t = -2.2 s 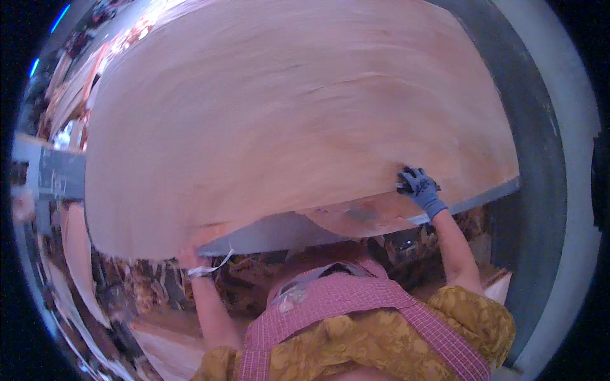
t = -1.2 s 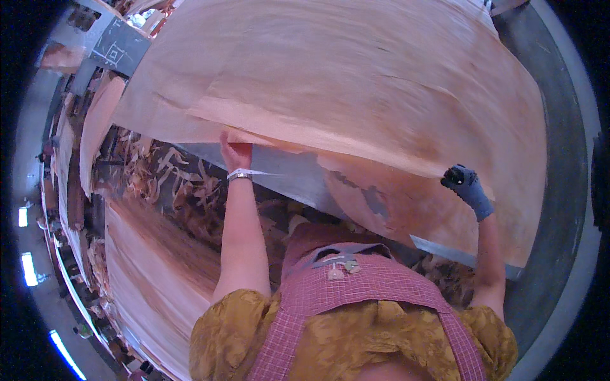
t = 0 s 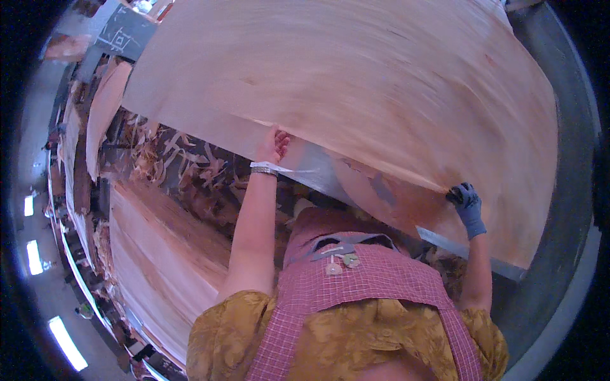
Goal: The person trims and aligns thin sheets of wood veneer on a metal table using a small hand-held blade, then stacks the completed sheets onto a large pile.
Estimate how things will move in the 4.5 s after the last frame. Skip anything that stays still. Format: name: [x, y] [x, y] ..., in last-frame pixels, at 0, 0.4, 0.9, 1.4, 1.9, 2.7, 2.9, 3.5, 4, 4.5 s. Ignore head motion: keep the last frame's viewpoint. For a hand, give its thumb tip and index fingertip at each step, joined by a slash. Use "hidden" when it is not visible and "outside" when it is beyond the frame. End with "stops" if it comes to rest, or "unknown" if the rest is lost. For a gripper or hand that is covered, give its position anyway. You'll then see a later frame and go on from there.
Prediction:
small utility knife: [455, 196] [461, 185] [438, 203] [465, 195] [446, 174] [440, 166] [439, 167] [440, 172] [386, 160] [272, 138]
narrow wood veneer sheet: [357, 129] [359, 100] [349, 120] [359, 137] [350, 132] [347, 138] [347, 140] [334, 138] [315, 127] [287, 105]
short white tape strip: [282, 170] [282, 131] [240, 157] [269, 179] [262, 178] [263, 191] [261, 193] [268, 197] hidden hidden
left hand: [275, 124]/[279, 131] [278, 82]/[281, 90] [232, 108]/[237, 115] [274, 133]/[271, 137] [271, 127]/[272, 132] [268, 146]/[264, 154] [264, 147]/[258, 158] [266, 150]/[263, 161] [270, 155]/[248, 134] [269, 151]/[236, 128]
right hand: [451, 197]/[456, 192] [455, 195]/[463, 168] [438, 202]/[442, 192] [463, 187]/[479, 178] [443, 170]/[458, 160] [435, 165]/[451, 152] [434, 167]/[448, 154] [436, 172]/[451, 158] [384, 164]/[383, 152] [277, 140]/[277, 135]

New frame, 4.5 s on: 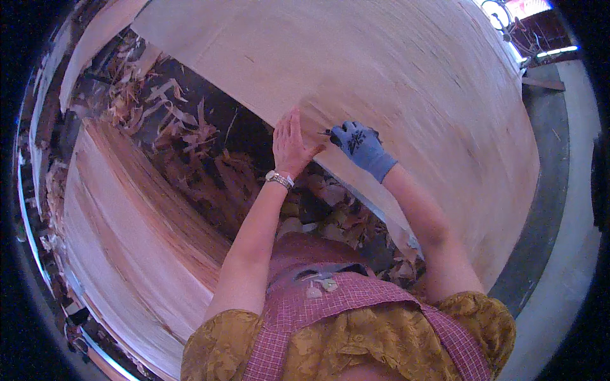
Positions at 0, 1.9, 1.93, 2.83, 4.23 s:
small utility knife: [331, 133] [429, 222] [428, 230] [385, 191] [380, 206]
narrow wood veneer sheet: [367, 110] [440, 157] [442, 159] [405, 101] [387, 64]
short white tape strip: hidden hidden hidden [359, 114] [365, 73]
left hand: [322, 146]/[297, 107] [375, 172]/[391, 137] [374, 171]/[390, 137] [397, 110]/[403, 92] [390, 78]/[390, 74]
right hand: [337, 139]/[337, 133] [431, 233]/[435, 223] [428, 240]/[433, 229] [389, 197]/[393, 188] [385, 210]/[388, 202]

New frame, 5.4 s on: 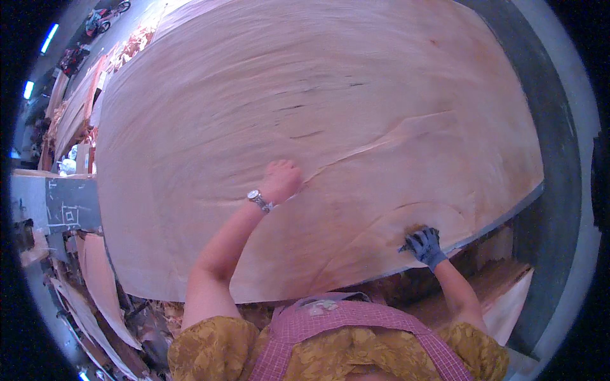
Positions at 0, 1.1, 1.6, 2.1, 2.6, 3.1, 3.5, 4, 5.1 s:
small utility knife: [405, 248] [403, 243] [406, 233] [404, 235] [404, 238] [329, 196] [313, 145] [304, 122] [356, 31]
narrow wood veneer sheet: [305, 208] [272, 184] [273, 176] [309, 184] [309, 184] [216, 230] [187, 250] [173, 255] [149, 144]
small veneer scrap: hidden [415, 185] [415, 185] [415, 185] [380, 104] [364, 100] [364, 100] hidden hidden
short white tape strip: hidden hidden [228, 308] [269, 284] [347, 229] [230, 311] [202, 308] [236, 323] [137, 237]
left hand: [296, 182]/[291, 180] [223, 230]/[202, 224] [199, 290]/[208, 291] [396, 191]/[398, 177] [360, 182]/[352, 156] [196, 296]/[205, 296] [172, 291]/[175, 291] [202, 295]/[220, 297] [94, 190]/[96, 185]
right hand: [408, 246]/[408, 239] [407, 241]/[406, 235] [408, 238]/[407, 230] [403, 241]/[407, 231] [403, 243]/[410, 236] [338, 202]/[335, 185] [323, 142]/[326, 138] [319, 117]/[308, 106] [368, 31]/[360, 17]

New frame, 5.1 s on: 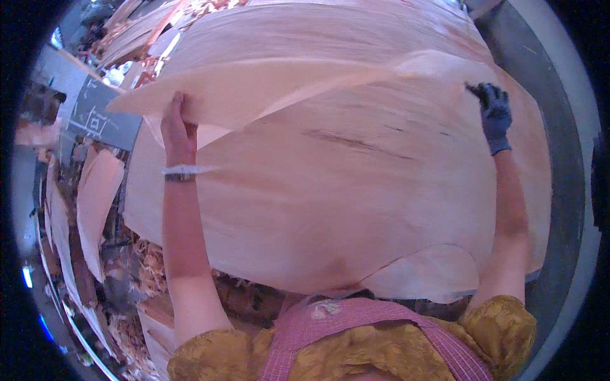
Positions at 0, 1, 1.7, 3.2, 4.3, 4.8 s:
small utility knife: [474, 90] [367, 172] [286, 121] [373, 136] [356, 144] [369, 140]
narrow wood veneer sheet: [276, 84] [287, 110] [254, 119] [264, 117] [263, 110] [233, 136]
short white tape strip: [198, 170] [245, 171] [248, 173] hidden hidden hidden
left hand: [176, 94]/[179, 91] [289, 133]/[283, 119] [276, 126]/[270, 111] [299, 136]/[276, 107] [240, 105]/[248, 88] [136, 160]/[134, 154]
right hand: [482, 95]/[481, 83] [378, 170]/[375, 159] [296, 131]/[296, 124] [381, 142]/[379, 136] [360, 151]/[363, 147] [355, 137]/[358, 131]

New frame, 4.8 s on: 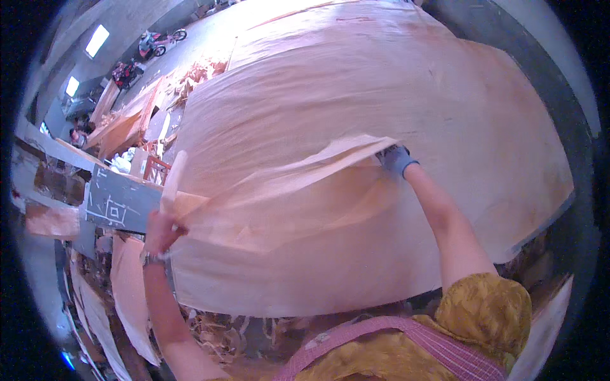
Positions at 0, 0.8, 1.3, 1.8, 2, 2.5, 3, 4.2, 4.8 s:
small utility knife: [382, 154] [343, 226] [232, 246] [123, 252] [140, 266] [293, 255] [342, 187] [339, 179] [395, 149]
narrow wood veneer sheet: [272, 190] [209, 173] [209, 164] stops
short white tape strip: hidden hidden [118, 242] [120, 257] [134, 270] [266, 245] [328, 182] [314, 164] [315, 166]
left hand: [180, 238]/[176, 234] [155, 198]/[148, 193] [90, 196]/[104, 187] [111, 206]/[127, 198] [138, 213]/[140, 200] [260, 220]/[271, 230] [321, 170]/[317, 170] [317, 190]/[320, 174] [375, 161]/[382, 147]
right hand: [370, 157]/[370, 151] [338, 230]/[344, 230] [229, 247]/[236, 250] [126, 263]/[127, 256] [139, 277]/[144, 273] [277, 265]/[279, 265] [331, 192]/[331, 196] [343, 184]/[347, 185] [385, 155]/[385, 160]

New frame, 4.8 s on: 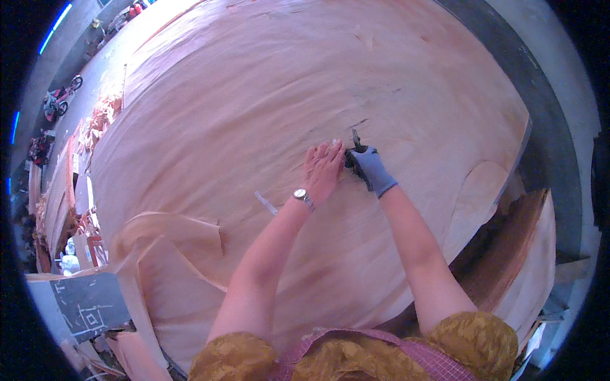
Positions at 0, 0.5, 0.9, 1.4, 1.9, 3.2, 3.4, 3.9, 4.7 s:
small utility knife: [356, 141] [379, 137] [393, 153] [340, 232] [120, 373] hidden hidden outside outside
left hand: [338, 165]/[342, 146] [343, 166]/[347, 146] [344, 163]/[348, 143] [158, 301]/[165, 299] [82, 356]/[86, 356] [154, 374]/[158, 366] [172, 364]/[178, 355] [157, 344]/[155, 339] unknown
right hand: [347, 152]/[347, 156] [371, 150]/[377, 145] [381, 161]/[398, 155] [332, 232]/[330, 236] [124, 377]/[121, 372] unknown

